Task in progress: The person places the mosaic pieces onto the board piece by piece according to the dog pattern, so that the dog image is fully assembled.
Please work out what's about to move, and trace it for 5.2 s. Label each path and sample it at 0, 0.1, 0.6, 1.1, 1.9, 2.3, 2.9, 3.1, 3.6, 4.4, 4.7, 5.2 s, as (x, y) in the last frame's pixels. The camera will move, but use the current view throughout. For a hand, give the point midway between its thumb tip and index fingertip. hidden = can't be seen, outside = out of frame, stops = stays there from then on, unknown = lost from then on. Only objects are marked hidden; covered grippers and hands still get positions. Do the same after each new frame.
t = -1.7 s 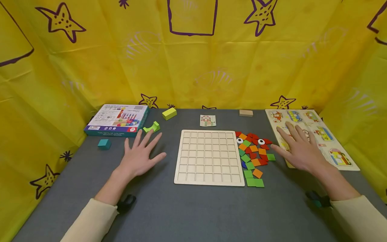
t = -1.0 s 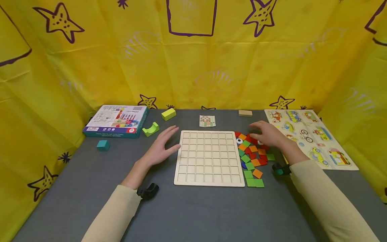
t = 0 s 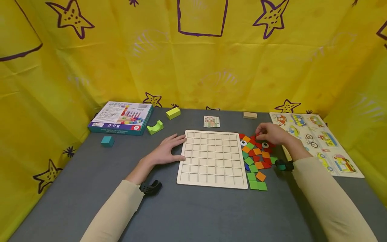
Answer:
red quarter-circle tile: (258, 135) (256, 129) (219, 126) (207, 134) (197, 136) stops
orange square tile: (247, 139) (247, 139) (247, 139) (247, 139) (247, 139) (247, 139) (247, 139) (247, 139) (247, 139) (245, 137) (242, 133) (217, 133)
right hand: (255, 136) (252, 132) (218, 132) (204, 133) (193, 135) (193, 136) (227, 132) (235, 134) (245, 139) (244, 138) (239, 133) (214, 132)

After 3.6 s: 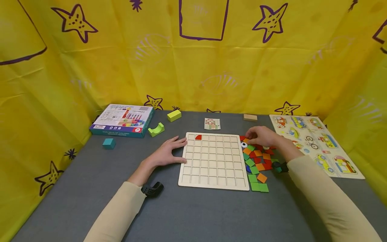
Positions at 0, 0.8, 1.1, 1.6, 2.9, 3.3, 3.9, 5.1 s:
orange square tile: (247, 141) (246, 139) (242, 135) (218, 134) (205, 138) stops
right hand: (245, 141) (245, 139) (240, 135) (215, 134) (203, 137) (221, 133) (243, 136) (241, 139)

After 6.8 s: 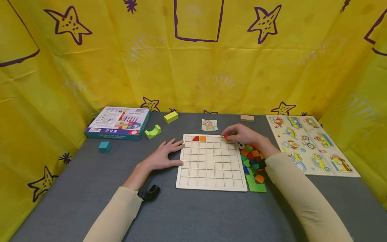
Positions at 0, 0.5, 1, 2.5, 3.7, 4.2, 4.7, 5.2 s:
red quarter-circle tile: (227, 136) (224, 136) (218, 137) (209, 139) stops
red quarter-circle tile: hidden hidden hidden hidden (255, 146) (255, 145) (234, 139) (206, 141)
right hand: (222, 138) (220, 137) (216, 138) (217, 134) (254, 145) (253, 148) (232, 139) (205, 141)

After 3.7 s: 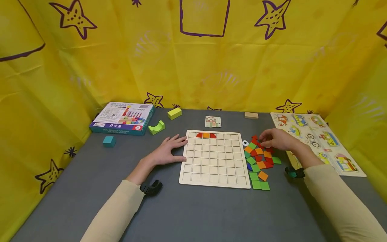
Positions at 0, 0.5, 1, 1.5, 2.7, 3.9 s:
red quarter-circle tile: (259, 144) (259, 143) (238, 137) (210, 138) (192, 141) (192, 141)
right hand: (259, 144) (257, 146) (236, 137) (208, 138) (189, 140) (244, 149)

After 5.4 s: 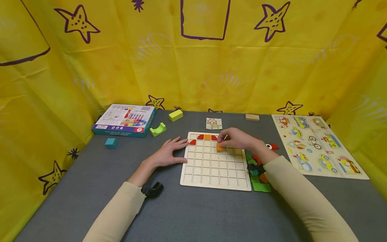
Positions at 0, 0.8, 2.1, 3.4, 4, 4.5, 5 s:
orange square tile: (220, 147) (192, 146) stops
right hand: (217, 146) (189, 145) (232, 138) (252, 147) (239, 142) (204, 145) (188, 149)

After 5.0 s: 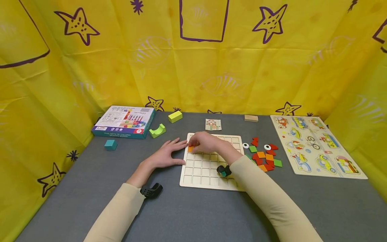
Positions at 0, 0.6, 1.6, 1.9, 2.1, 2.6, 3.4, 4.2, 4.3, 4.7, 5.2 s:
orange square tile: (190, 149) (191, 148) (244, 138) stops
green square tile: (253, 149) (253, 149) (253, 149) (253, 149) (253, 148) (244, 146) (196, 148) (191, 149) stops
right hand: (188, 150) (190, 148) (244, 137) (248, 141) (250, 147) (242, 146) (194, 147) (190, 149) (193, 147) (221, 138) (250, 139)

